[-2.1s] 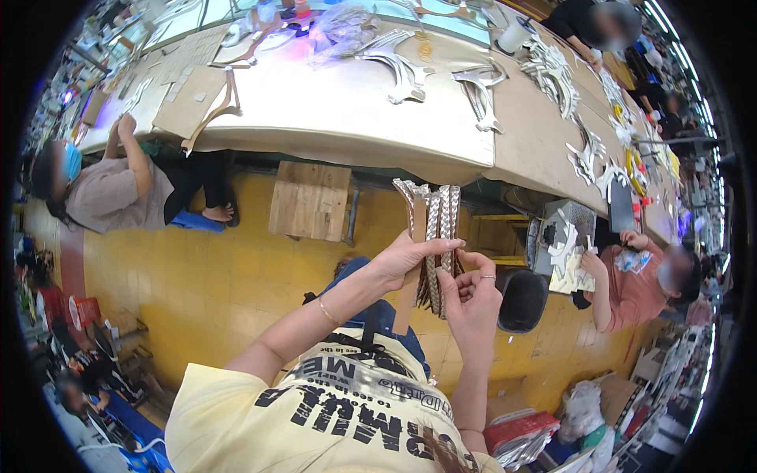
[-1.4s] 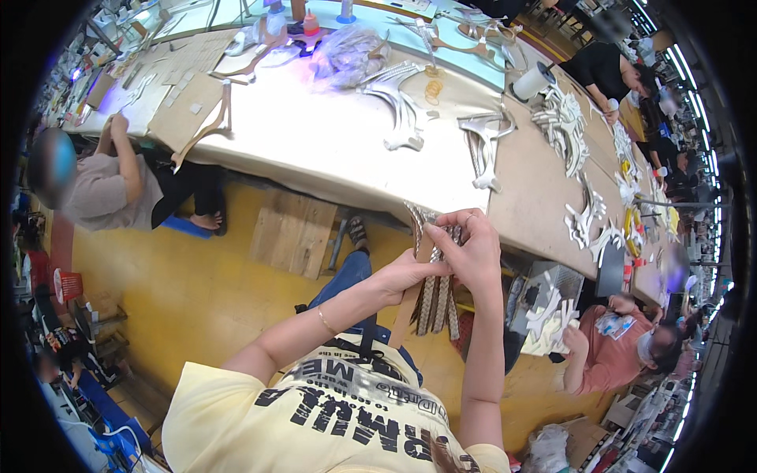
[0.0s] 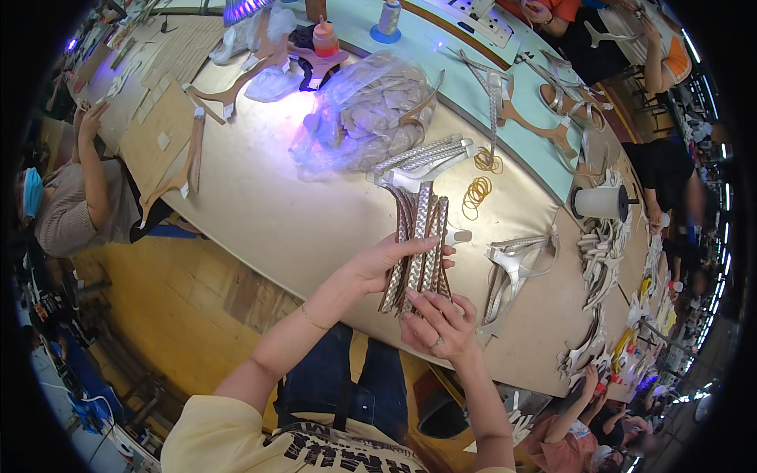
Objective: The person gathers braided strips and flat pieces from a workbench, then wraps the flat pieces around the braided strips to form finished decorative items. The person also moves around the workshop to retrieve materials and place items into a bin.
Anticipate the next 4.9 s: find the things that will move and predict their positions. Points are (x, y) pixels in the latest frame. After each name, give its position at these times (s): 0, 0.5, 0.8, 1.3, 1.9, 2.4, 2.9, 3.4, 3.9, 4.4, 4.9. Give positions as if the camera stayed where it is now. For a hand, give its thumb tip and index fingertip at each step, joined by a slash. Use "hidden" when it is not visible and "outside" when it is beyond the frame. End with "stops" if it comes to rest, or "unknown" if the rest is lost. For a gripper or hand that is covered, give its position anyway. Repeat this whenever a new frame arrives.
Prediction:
loose bunch of wide metallic braided strips: (418, 250) (417, 232) (398, 216) (393, 80) (415, 21) (412, 31) (414, 31) (423, 31) (419, 19) (419, 19) hidden
left hand: (431, 236)/(441, 235) (432, 224)/(438, 205) (407, 206)/(418, 187) (414, 65)/(419, 73) (434, 18)/(426, 16) (433, 27)/(406, 2) (436, 32)/outside (443, 40)/outside (436, 70)/(433, 17) (305, 413)/(290, 402) (276, 467)/(275, 457)
right hand: (410, 320)/(409, 314) (432, 333)/(456, 241) (463, 255)/(469, 224) (503, 183)/(515, 184) (495, 192)/(512, 188) (497, 194)/(512, 188) (497, 193)/(512, 188) (498, 193)/(512, 188) (500, 185)/(515, 180) (508, 174)/(508, 172) (262, 447)/(264, 438)

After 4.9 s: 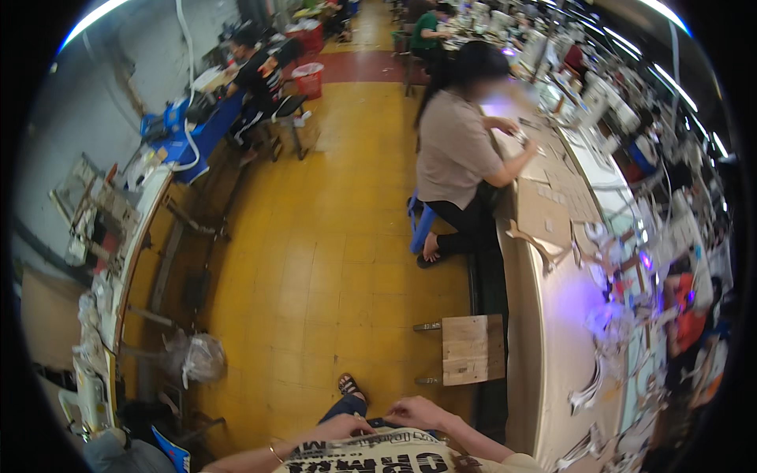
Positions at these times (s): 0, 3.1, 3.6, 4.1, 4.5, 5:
small bundle of thin braided strips: hidden (530, 124) (530, 124) (529, 109) (512, 75) (511, 74)
right hand: (391, 417)/(392, 414) (459, 88)/(464, 95) (528, 137)/(533, 148) (523, 113)/(531, 108) (509, 79)/(513, 72) (504, 76)/(511, 74)

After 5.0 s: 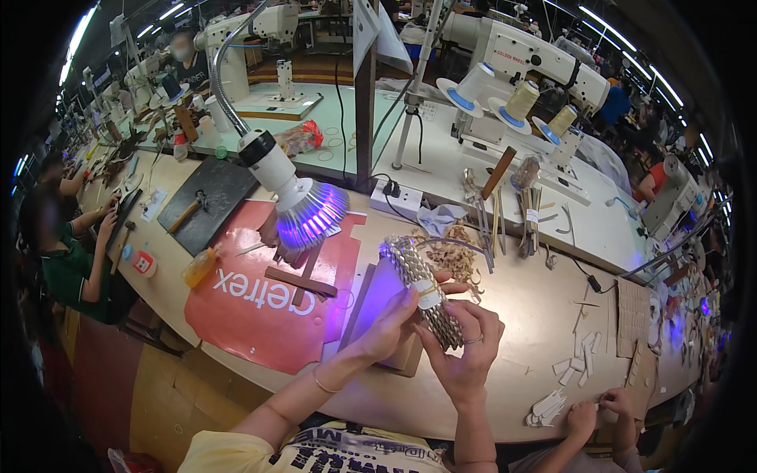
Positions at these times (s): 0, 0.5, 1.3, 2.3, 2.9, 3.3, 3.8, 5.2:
small bundle of thin braided strips: (423, 292) (420, 326) (443, 377) (438, 369) stops
clump of curly tan scraps: (453, 257) (453, 257) (453, 257) (443, 256) (445, 263) (523, 287) (516, 318) (507, 319)
left hand: (412, 284)/(448, 273) (416, 319)/(438, 317) (450, 382)/(449, 374) (423, 243)/(421, 235) (442, 250)/(443, 243) (472, 252)/(477, 238) (441, 248)/(431, 238) (476, 315)/(472, 315)
right hand: (420, 329)/(448, 306) (438, 345)/(444, 330) (456, 387)/(456, 379) (439, 289)/(457, 226) (444, 272)/(447, 255) (513, 285)/(513, 276) (507, 321)/(517, 312) (505, 313)/(497, 306)

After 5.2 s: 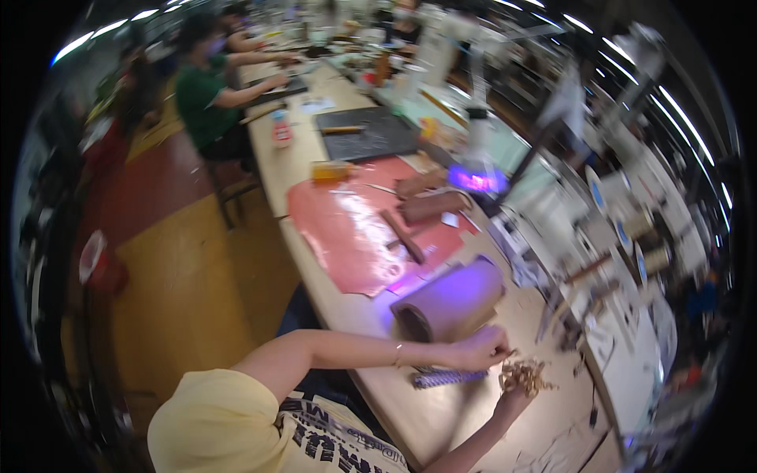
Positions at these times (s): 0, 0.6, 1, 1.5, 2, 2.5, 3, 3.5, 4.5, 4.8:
clump of curly tan scraps: (523, 376) (372, 286) (289, 253) (204, 226) (136, 258) (104, 224) (82, 233) (84, 255) (104, 266) (104, 266)
left hand: (507, 353)/(503, 351) (322, 276)/(367, 270) (267, 241)/(287, 241) (183, 222)/(192, 218) (117, 250)/(121, 246) (75, 226)/(84, 217) (48, 236)/(58, 218) (54, 253)/(62, 247) (100, 264)/(108, 268) (97, 272)/(105, 274)
right hand: (527, 368)/(522, 363) (357, 285)/(367, 274) (280, 261)/(284, 249) (191, 234)/(182, 218) (115, 251)/(110, 245) (72, 210)/(76, 203) (50, 217)/(51, 215) (58, 243)/(60, 244) (102, 255)/(107, 249) (95, 262)/(98, 256)

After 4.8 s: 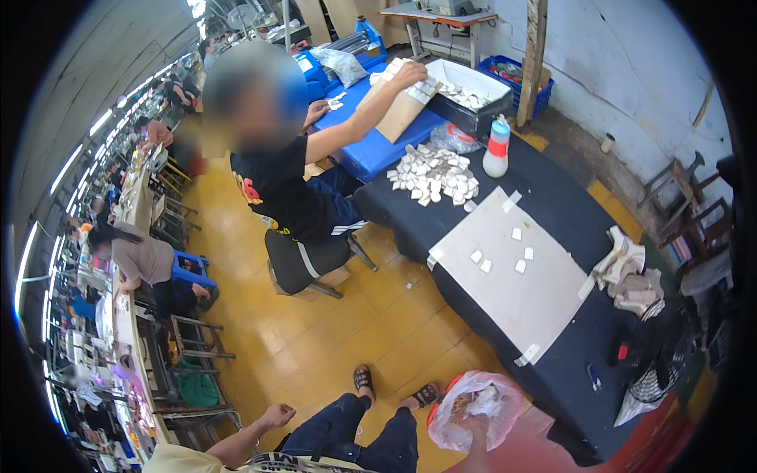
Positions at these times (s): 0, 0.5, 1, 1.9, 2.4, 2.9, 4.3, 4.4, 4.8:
clear plastic bag: (454, 140) (454, 140) (454, 140) (454, 140) (435, 148) (434, 158) (435, 132) (439, 135) (457, 134)
left hand: (295, 412)/(292, 411) (311, 390)/(308, 390) (296, 339)/(296, 343) (441, 153)/(444, 142) (400, 131)/(415, 135) (433, 140)/(432, 144) (409, 129)/(415, 122) (417, 140)/(422, 129) (461, 163)/(460, 148)
right hand: (464, 411)/(470, 418) (451, 175)/(460, 169) (454, 166)/(459, 166) (469, 158)/(478, 153) (475, 135)/(484, 150) (475, 139)/(482, 148) (467, 128)/(473, 126) (470, 125)/(474, 124) (468, 117)/(473, 118)

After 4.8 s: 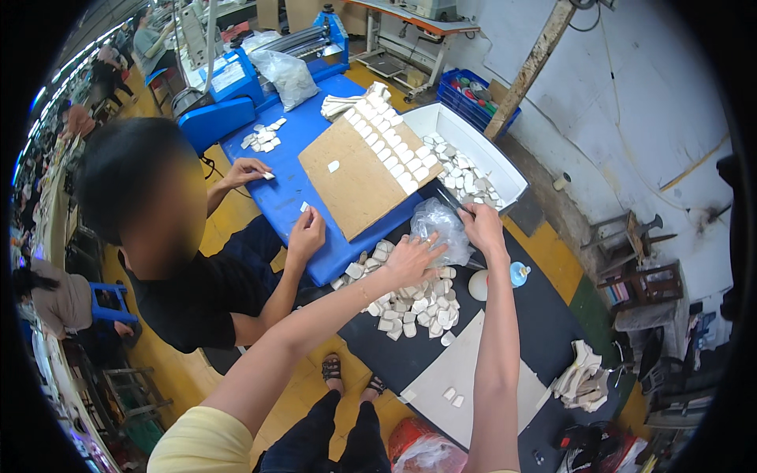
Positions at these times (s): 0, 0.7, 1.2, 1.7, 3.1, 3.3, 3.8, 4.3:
clear plastic bag: (440, 229) (420, 234) (414, 239) (414, 239) hidden hidden hidden hidden
left hand: (440, 272)/(439, 246) (421, 264)/(418, 246) (330, 434)/(326, 422) (230, 459)/(226, 449) (90, 266)/(93, 268) (91, 253)/(94, 255) (90, 279)/(91, 280) (78, 365)/(85, 369)
right hand: (463, 212)/(466, 209) (452, 216)/(456, 213) (447, 233)/(462, 215) (260, 450)/(260, 440) (124, 210)/(133, 205) (125, 219)/(134, 215) (126, 231)/(132, 227) (100, 335)/(103, 332)

